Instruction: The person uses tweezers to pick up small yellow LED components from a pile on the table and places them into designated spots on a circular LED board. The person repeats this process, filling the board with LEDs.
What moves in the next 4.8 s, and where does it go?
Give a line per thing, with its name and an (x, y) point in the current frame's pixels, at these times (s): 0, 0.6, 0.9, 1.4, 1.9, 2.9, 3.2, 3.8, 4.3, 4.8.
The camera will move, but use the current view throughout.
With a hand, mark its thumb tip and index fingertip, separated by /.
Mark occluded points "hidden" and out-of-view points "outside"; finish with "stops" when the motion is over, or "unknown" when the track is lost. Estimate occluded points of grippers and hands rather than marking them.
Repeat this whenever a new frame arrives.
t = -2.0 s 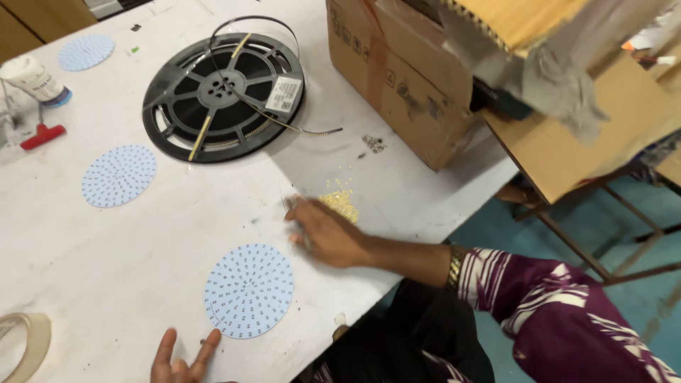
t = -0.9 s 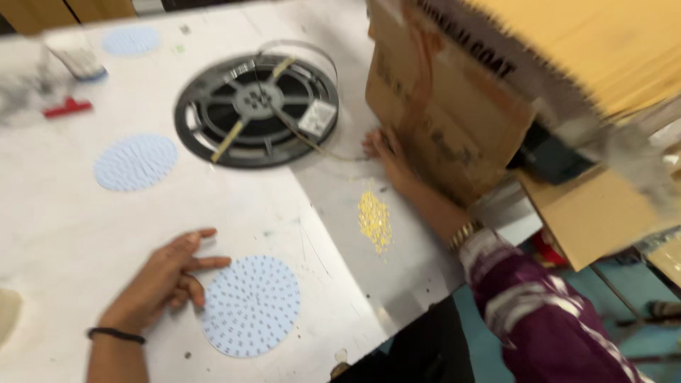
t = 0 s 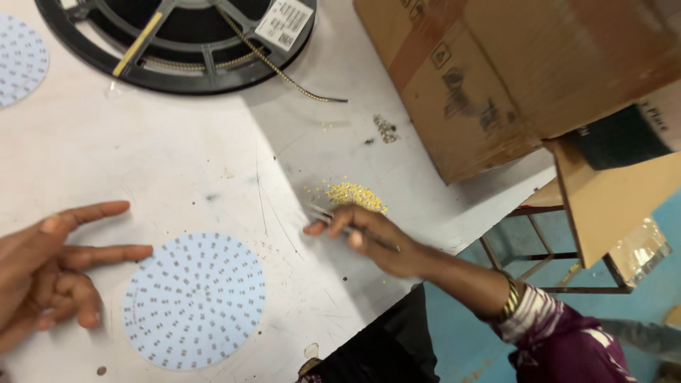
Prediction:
metal tweezers: (351, 228) (394, 212) (378, 218) (343, 229) (337, 251) (383, 289) (345, 280) (346, 248) (399, 231) (409, 273)
round pale blue LED board: (195, 301) (195, 301) (195, 301) (195, 301) (193, 313) (213, 320) (205, 334) (196, 334) (205, 349) (206, 345)
pile of small yellow LEDs: (356, 197) (352, 198) (341, 215) (334, 206) (335, 209) (335, 209) (335, 209) (335, 209) (344, 208) (348, 202)
left hand: (65, 210)/(109, 216) (95, 216)/(125, 220) (99, 222)/(129, 223) (99, 215)/(132, 214) (111, 221)/(145, 215) (128, 219)/(166, 221) (116, 240)/(163, 227) (112, 231)/(149, 229) (124, 240)/(146, 234) (133, 239)/(158, 234)
right hand: (360, 238)/(339, 240) (402, 207)/(385, 204) (442, 275)/(411, 290) (359, 239)/(339, 244) (330, 247)/(315, 241) (367, 290)/(357, 271) (346, 286)/(324, 270) (345, 245)/(325, 232) (404, 229)/(385, 210) (421, 276)/(380, 253)

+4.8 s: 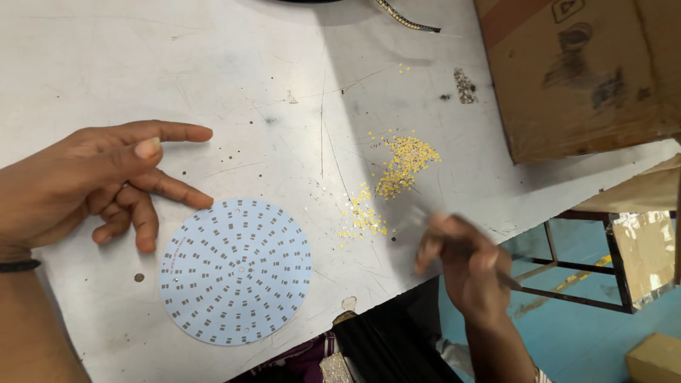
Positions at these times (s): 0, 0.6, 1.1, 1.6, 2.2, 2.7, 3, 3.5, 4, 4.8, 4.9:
metal tweezers: (468, 250) (414, 296) (441, 262) (435, 259) (435, 260) (345, 308) (330, 313) (405, 272) (395, 277) (384, 291) (405, 258)
left hand: (175, 135)/(192, 141) (186, 145)/(193, 145) (178, 152)/(186, 145) (181, 154)/(184, 147) (167, 158)/(201, 142) (187, 160)/(204, 143) (197, 166)/(211, 149) (210, 152)/(228, 140) (210, 155)/(229, 139) (217, 151)/(232, 137) (218, 147)/(232, 136)
right hand: (484, 256)/(437, 222) (395, 296)/(402, 283) (422, 254)/(429, 246) (413, 252)/(422, 242) (409, 252)/(410, 245) (324, 307)/(329, 294) (306, 312)/(309, 295) (377, 267)/(384, 257) (371, 277)/(375, 263) (355, 284)/(362, 272) (375, 258)/(381, 248)

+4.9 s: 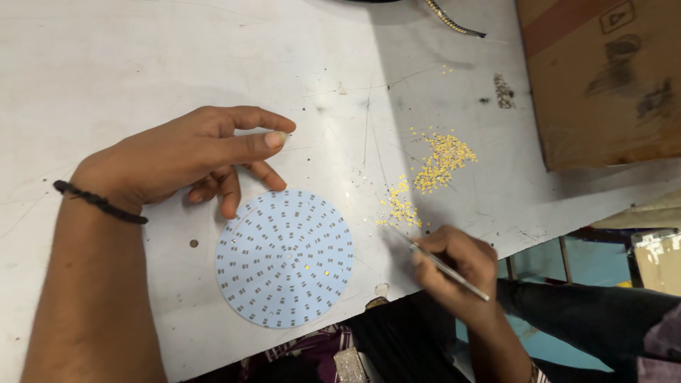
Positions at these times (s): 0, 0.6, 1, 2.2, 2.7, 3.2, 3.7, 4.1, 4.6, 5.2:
metal tweezers: (439, 264) (431, 260) (426, 275) (432, 242) (434, 242) (409, 289) (436, 264) (441, 245) (424, 274) (386, 283)
left hand: (285, 136)/(286, 128) (286, 138)/(284, 129) (281, 145)/(283, 131) (285, 139)/(285, 129) (285, 139)/(285, 130) (281, 149)/(280, 133) (285, 140)/(287, 131) (286, 139)/(284, 128) (277, 143)/(281, 133) (281, 144)/(279, 133)
right hand: (409, 260)/(416, 251) (408, 252)/(415, 239) (399, 268)/(406, 260) (414, 238)/(419, 232) (415, 236)/(418, 227) (389, 289)/(394, 277) (405, 259)/(409, 252) (422, 236)/(426, 232) (397, 270)/(403, 264) (364, 288)/(367, 273)

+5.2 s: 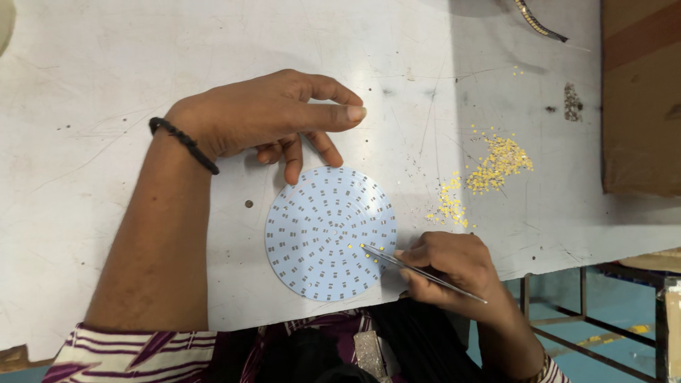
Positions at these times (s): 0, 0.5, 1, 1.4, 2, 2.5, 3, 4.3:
metal tweezers: (425, 274) (486, 258) (480, 257) (487, 257) (479, 275) (450, 284) (493, 256) (442, 304)
right hand: (400, 275)/(406, 262) (466, 248)/(473, 245) (456, 251)/(464, 242) (464, 245)/(472, 243) (451, 264)/(458, 262) (429, 283)/(435, 269) (470, 247)/(477, 243) (417, 294)/(430, 286)

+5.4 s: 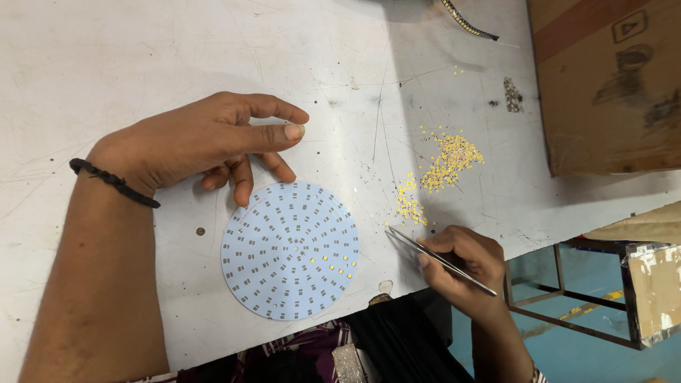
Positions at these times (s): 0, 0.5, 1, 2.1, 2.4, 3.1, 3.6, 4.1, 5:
metal tweezers: (442, 261) (440, 258) (438, 256) (378, 307) (439, 267) (419, 301) (375, 323) (469, 250) (438, 272)
right hand: (419, 253)/(427, 245) (420, 256)/(425, 245) (420, 254)/(423, 242) (364, 293)/(374, 285) (419, 251)/(426, 244) (392, 281)/(402, 277) (356, 306)/(366, 302) (451, 232)/(460, 232) (418, 264)/(431, 258)

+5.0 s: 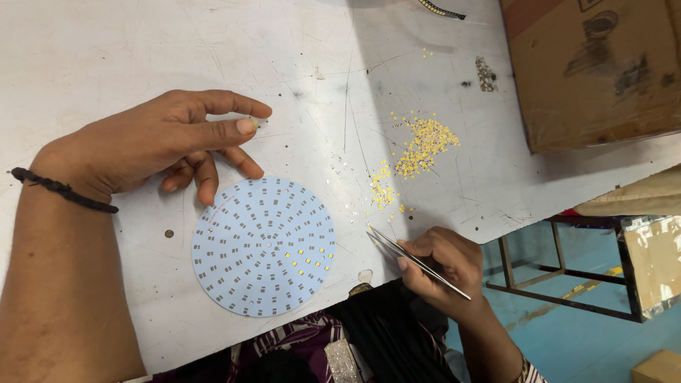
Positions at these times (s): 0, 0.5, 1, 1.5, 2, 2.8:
metal tweezers: (418, 263) (420, 263) (415, 281) (378, 315) (433, 271) (372, 310)
left hand: (260, 123)/(257, 116) (257, 127)/(258, 114) (250, 130)/(255, 119) (248, 135)/(253, 121) (258, 122)/(256, 112) (253, 134)/(256, 120)
right hand: (398, 256)/(411, 249) (398, 255)/(410, 246) (389, 270)/(398, 265) (358, 303)/(369, 296) (414, 266)/(423, 257) (351, 300)/(361, 291)

